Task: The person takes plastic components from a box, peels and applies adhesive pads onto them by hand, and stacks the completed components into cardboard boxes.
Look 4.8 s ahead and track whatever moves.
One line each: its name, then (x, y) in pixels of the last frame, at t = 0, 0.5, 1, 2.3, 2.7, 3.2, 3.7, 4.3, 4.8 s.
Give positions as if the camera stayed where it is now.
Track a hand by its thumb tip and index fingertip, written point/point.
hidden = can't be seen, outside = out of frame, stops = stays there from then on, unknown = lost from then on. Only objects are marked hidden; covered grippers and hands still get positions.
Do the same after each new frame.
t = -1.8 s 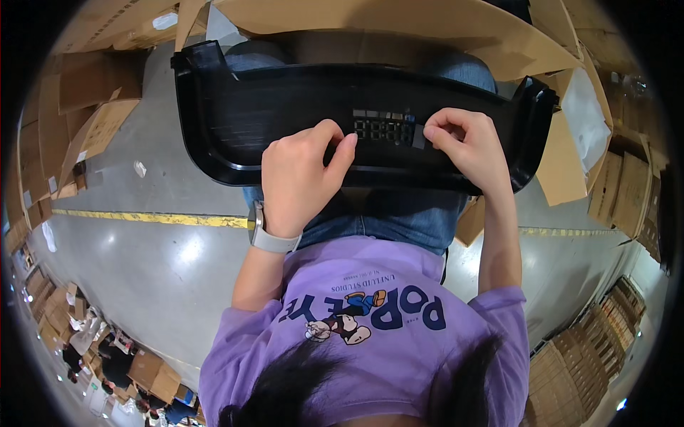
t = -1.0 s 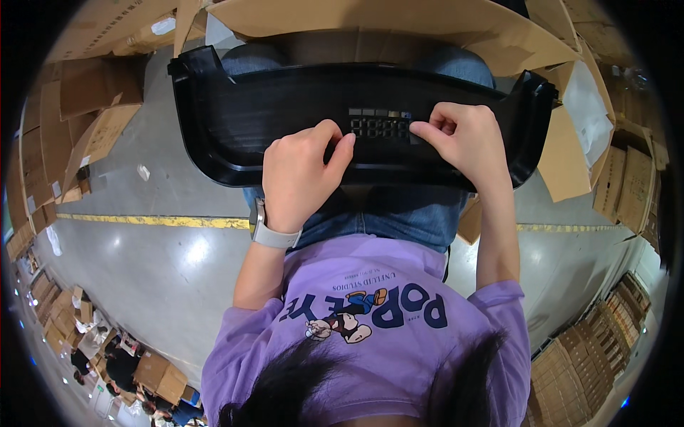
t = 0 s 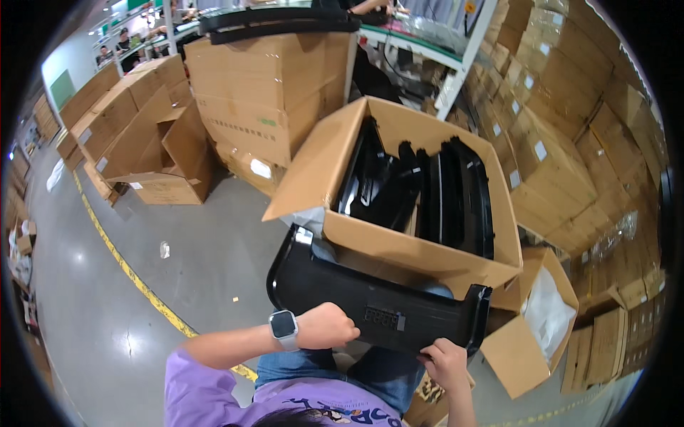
black plastic display panel: (374, 310) (308, 111) outside (271, 5) (271, 5) (271, 5) hidden hidden hidden
black plastic display panel: (470, 197) (470, 197) (470, 197) (470, 197) (462, 195) (464, 188) (377, 293) (301, 352) (272, 351)
dark adhesive pad: (401, 322) (349, 97) hidden hidden hidden hidden hidden hidden hidden
left hand: (345, 346)/(343, 333) (290, 150)/(281, 147) outside (309, 163)/(331, 148) (316, 222)/(314, 213) (432, 253)/(410, 182) (265, 281)/(265, 264) (228, 244)/(230, 256) (250, 209)/(248, 216)
right hand: (424, 360)/(428, 354) (451, 298)/(460, 284) (447, 300)/(451, 297) (475, 218)/(476, 210) (461, 217)/(462, 217) (491, 163)/(478, 167) (410, 301)/(427, 256) (417, 380)/(417, 380) (405, 361)/(408, 372)

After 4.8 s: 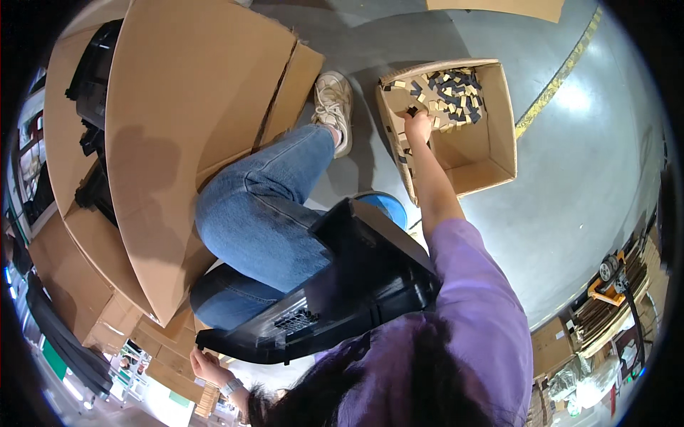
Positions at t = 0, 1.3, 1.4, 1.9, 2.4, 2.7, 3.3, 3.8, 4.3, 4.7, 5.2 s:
black plastic display panel: (321, 301) (303, 323) stops
dark adhesive pad: hidden (247, 391) (233, 382) (236, 369) (246, 375) (250, 384) (249, 378) (244, 370) (244, 354) (241, 358) (244, 347)
bunch of yellow backing papers: hidden (251, 390) (244, 386) (249, 374) (242, 371) (242, 377) (246, 374) (247, 373) (254, 356) (249, 363) (251, 364)
left hand: (193, 348)/(198, 349) (246, 395)/(248, 386) (235, 386)/(240, 382) (239, 374)/(241, 369) (250, 374)/(244, 370) (254, 384)/(249, 379) (250, 377)/(244, 370) (243, 372)/(239, 368) (245, 350)/(243, 349) (245, 359)/(240, 359) (243, 363)/(244, 361)
right hand: (404, 113)/(422, 113) (236, 392)/(220, 388) (224, 379)/(212, 376) (231, 372)/(237, 365) (234, 378)/(234, 367) (236, 385)/(239, 376) (235, 381)/(236, 372) (232, 368)/(235, 363) (231, 360)/(231, 350) (247, 364)/(245, 355) (246, 352)/(245, 346)

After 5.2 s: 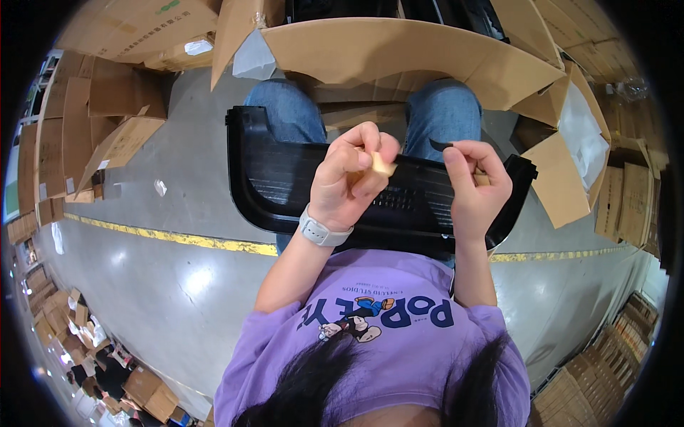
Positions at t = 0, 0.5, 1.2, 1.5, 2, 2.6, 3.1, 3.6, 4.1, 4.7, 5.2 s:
black plastic display panel: (379, 200) (379, 200) (379, 200) (378, 201) (375, 200) (376, 199) (377, 201) (376, 195) (358, 174) hidden hidden
dark adhesive pad: (440, 145) (408, 163) (405, 170) (420, 178) (415, 206) (414, 204) (415, 205) (414, 205) hidden hidden hidden
left hand: (365, 155)/(367, 155) (395, 146)/(395, 159) (400, 155)/(404, 160) (388, 152)/(391, 152) (345, 150)/(356, 159) (348, 154)/(358, 160) (353, 182)/(362, 187) (359, 241)/(346, 229) (341, 215)/(307, 208) unknown
right hand: (450, 149)/(453, 146) (414, 177)/(420, 173) (420, 170)/(425, 163) (431, 176)/(433, 176) (425, 203)/(427, 204) (423, 201)/(425, 202) (415, 191)/(433, 199) (413, 226)/(436, 220) (601, 221)/(593, 215) (399, 91)/(406, 98) (391, 90)/(399, 95)

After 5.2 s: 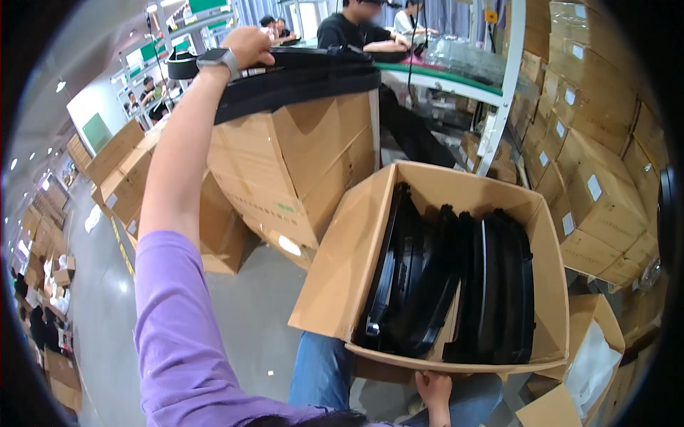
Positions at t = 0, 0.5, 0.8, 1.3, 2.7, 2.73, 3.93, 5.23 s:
black plastic display panel: (430, 283) (430, 283) (430, 283) (409, 274) outside stops
left hand: (272, 60)/(261, 50) (271, 38)/(260, 41) (408, 224)/(413, 225) (407, 253)/(392, 246) outside outside outside outside
right hand: (418, 376)/(423, 379) (409, 375)/(416, 375) (413, 375)/(411, 380) (400, 400)/(395, 396) outside outside outside outside

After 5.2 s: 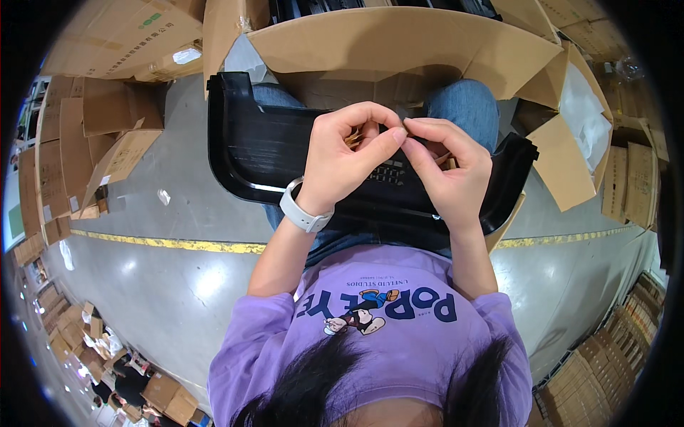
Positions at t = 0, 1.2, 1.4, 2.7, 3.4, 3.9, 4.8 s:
black plastic display panel: (369, 174) (369, 174) (369, 174) (360, 171) (358, 155) (356, 170) outside
dark adhesive pad: (404, 127) (451, 146) (415, 172) (402, 179) (404, 180) (405, 181) hidden
bunch of yellow backing papers: (354, 139) (347, 139) (321, 146) (298, 161) hidden hidden hidden
left hand: (399, 134)/(396, 130) (334, 139)/(342, 144) (310, 138)/(319, 148) (296, 169)/(296, 174) (350, 146)/(360, 179) (364, 225)/(356, 210) (194, 24)/(168, 39)
right hand: (408, 142)/(409, 125) (451, 153)/(449, 148) (424, 185)/(429, 184) (412, 197)/(407, 192) (417, 206)/(410, 192) (425, 233)/(439, 224) (438, 114)/(438, 123)

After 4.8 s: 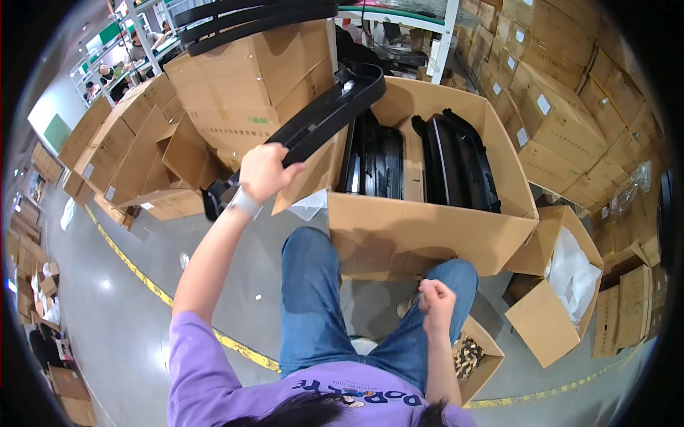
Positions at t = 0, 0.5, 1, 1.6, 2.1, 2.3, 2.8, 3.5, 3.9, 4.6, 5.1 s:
black plastic display panel: (299, 137) (349, 92) (346, 90) (346, 90) (346, 90) (346, 90) hidden hidden hidden hidden hidden
black plastic display panel: (462, 162) (462, 162) (462, 162) (452, 157) (448, 222) (397, 290) (379, 294) stops
dark adhesive pad: hidden hidden hidden hidden hidden hidden (412, 284) (391, 287) (390, 290) (387, 296) (414, 299)
bunch of yellow backing papers: hidden hidden hidden hidden hidden hidden hidden (349, 291) (355, 294) (360, 295) (374, 293)
left hand: (302, 168)/(282, 164) (359, 105)/(348, 97) (416, 154)/(406, 161) (465, 124)/(459, 128) (412, 249)/(402, 228) (351, 313)/(351, 309) (385, 293)/(385, 289) (379, 291)/(378, 288) (386, 296)/(385, 291) (385, 296)/(384, 294) (371, 294)/(370, 293)
right hand: (427, 283)/(426, 289) (392, 293)/(386, 299) (394, 286)/(388, 283) (390, 294)/(384, 286) (390, 347)/(383, 347) (387, 384)/(379, 384) (421, 279)/(415, 269) (398, 293)/(400, 290) (395, 296)/(397, 293) (389, 304)/(393, 295) (422, 303)/(421, 299)

